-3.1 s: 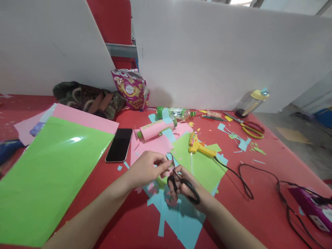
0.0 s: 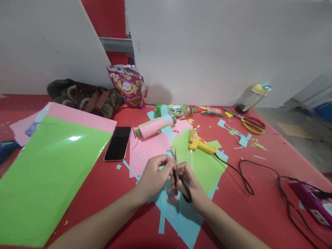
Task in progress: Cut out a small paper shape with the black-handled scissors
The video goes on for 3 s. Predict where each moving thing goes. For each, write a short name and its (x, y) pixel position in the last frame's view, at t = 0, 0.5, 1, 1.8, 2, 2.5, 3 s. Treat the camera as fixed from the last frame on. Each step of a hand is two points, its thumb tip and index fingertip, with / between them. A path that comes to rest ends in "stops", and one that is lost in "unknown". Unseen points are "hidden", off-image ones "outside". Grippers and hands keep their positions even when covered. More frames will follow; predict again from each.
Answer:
black-handled scissors: (178, 175) (178, 173) (188, 166) (187, 165) (190, 165) (188, 166) (177, 178)
small green paper piece: (175, 161) (176, 162) (176, 175) (175, 169) (178, 168) (176, 164) (171, 158)
left hand: (176, 158)/(172, 172) (175, 158)/(172, 172) (173, 179)/(164, 184) (172, 167)/(170, 177) (178, 169)/(172, 178) (173, 165)/(170, 175) (168, 160)/(164, 169)
right hand: (178, 182)/(177, 175) (178, 179)/(178, 172) (175, 178)/(184, 164) (174, 173)/(185, 163) (179, 168)/(189, 160) (178, 169)/(186, 162) (175, 186)/(174, 173)

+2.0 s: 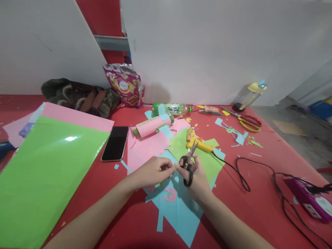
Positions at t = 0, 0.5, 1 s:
black-handled scissors: (188, 163) (185, 164) (174, 177)
small green paper piece: (175, 166) (174, 163) (168, 157)
left hand: (175, 168)/(170, 176) (171, 163)/(168, 173) (165, 158)/(161, 168)
right hand: (177, 166)/(187, 158) (175, 168)/(183, 160) (172, 184)/(172, 171)

